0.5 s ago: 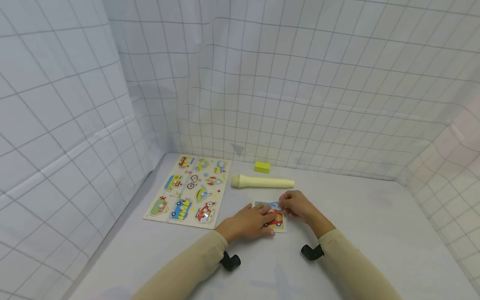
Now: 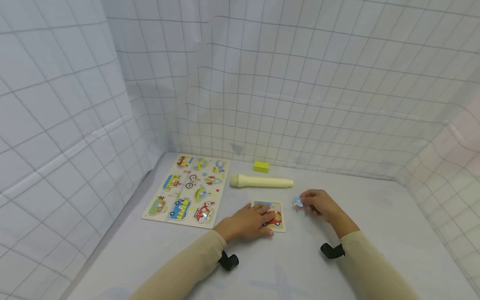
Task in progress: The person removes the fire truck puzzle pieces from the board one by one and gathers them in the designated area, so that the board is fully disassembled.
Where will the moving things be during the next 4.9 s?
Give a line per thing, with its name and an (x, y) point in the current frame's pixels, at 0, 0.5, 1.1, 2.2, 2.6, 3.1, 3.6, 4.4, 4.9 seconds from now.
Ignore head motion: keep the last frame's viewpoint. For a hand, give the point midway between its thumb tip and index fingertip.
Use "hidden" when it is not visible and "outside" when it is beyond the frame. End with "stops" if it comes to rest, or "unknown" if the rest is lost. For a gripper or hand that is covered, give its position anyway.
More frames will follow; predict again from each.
blue sky corner puzzle piece: (298, 202) (326, 210) stops
red and yellow edge puzzle piece: (277, 217) (277, 217) (277, 217) (277, 217) (277, 215) (315, 218) (327, 221) stops
right hand: (292, 199) (320, 206) (313, 203) (271, 210) (272, 208) (311, 213) (323, 217) (321, 214) (274, 219)

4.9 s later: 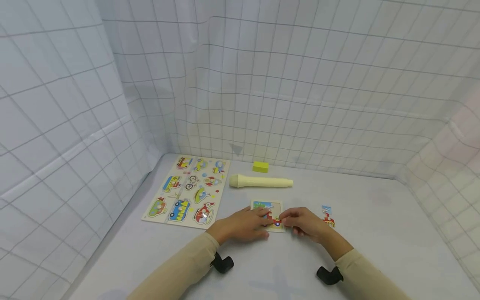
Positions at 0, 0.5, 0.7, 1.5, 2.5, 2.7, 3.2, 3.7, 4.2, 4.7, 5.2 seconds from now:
red wheel corner puzzle piece: (277, 225) (277, 224) (277, 224) (287, 222) (332, 236) stops
blue and green edge puzzle piece: (268, 205) (268, 205) (268, 205) (268, 205) (268, 205) (268, 205) (268, 205) (268, 205) (268, 205) (279, 199) (313, 203)
left hand: (264, 229) (261, 219) stops
right hand: (274, 220) (271, 223) (271, 223) (282, 219) (326, 232) (326, 233) (295, 210) (267, 205) (266, 206) (278, 199) (309, 202)

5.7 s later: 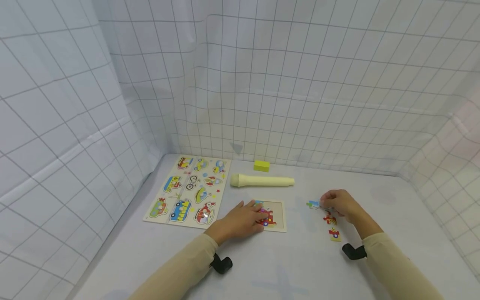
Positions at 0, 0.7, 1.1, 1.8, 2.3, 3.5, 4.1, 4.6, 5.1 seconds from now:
red and blue center puzzle piece: (269, 213) (269, 213) (267, 214) (267, 214) (267, 213) (318, 215) stops
right hand: (312, 201) (268, 209) (264, 211) (264, 210) (264, 210) (312, 210) (310, 213) (295, 208) (265, 221)

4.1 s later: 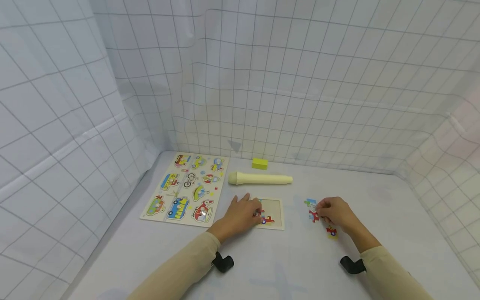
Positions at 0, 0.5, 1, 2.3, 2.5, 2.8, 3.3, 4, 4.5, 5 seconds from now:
red wheel edge puzzle piece: (267, 221) (267, 221) (266, 221) (297, 219) (310, 220) (316, 228) (316, 229) hidden hidden hidden
right hand: (308, 211) (293, 207) (263, 219) (295, 216) (307, 217) (311, 223) (311, 220) (266, 205) (254, 205) (253, 206)

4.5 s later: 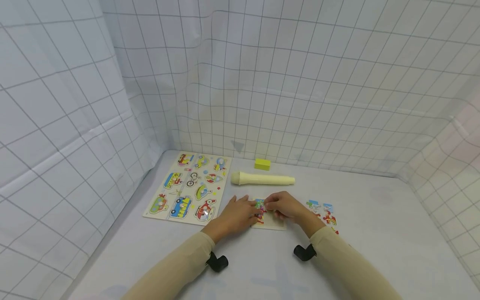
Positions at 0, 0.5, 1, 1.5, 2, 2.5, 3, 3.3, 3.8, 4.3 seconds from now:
green and blue corner puzzle piece: (259, 203) (258, 203) (258, 202) (258, 202) (258, 203) (295, 194) (297, 200) stops
right hand: (256, 205) (255, 206) (255, 206) (255, 208) (257, 207) (290, 198) (291, 199) (272, 201) (258, 212) (256, 211)

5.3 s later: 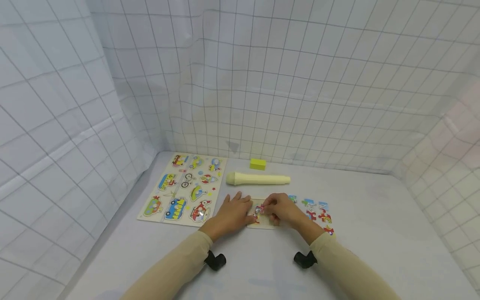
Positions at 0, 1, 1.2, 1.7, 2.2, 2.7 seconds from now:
red and white edge puzzle piece: (260, 209) (296, 212) (295, 212) (295, 212) (295, 212) hidden
red and cream corner puzzle piece: (256, 223) (256, 223) (256, 223) (256, 223) (255, 218) (277, 214)
right hand: (257, 208) (291, 207) (278, 208) (252, 216) (250, 217) (272, 212)

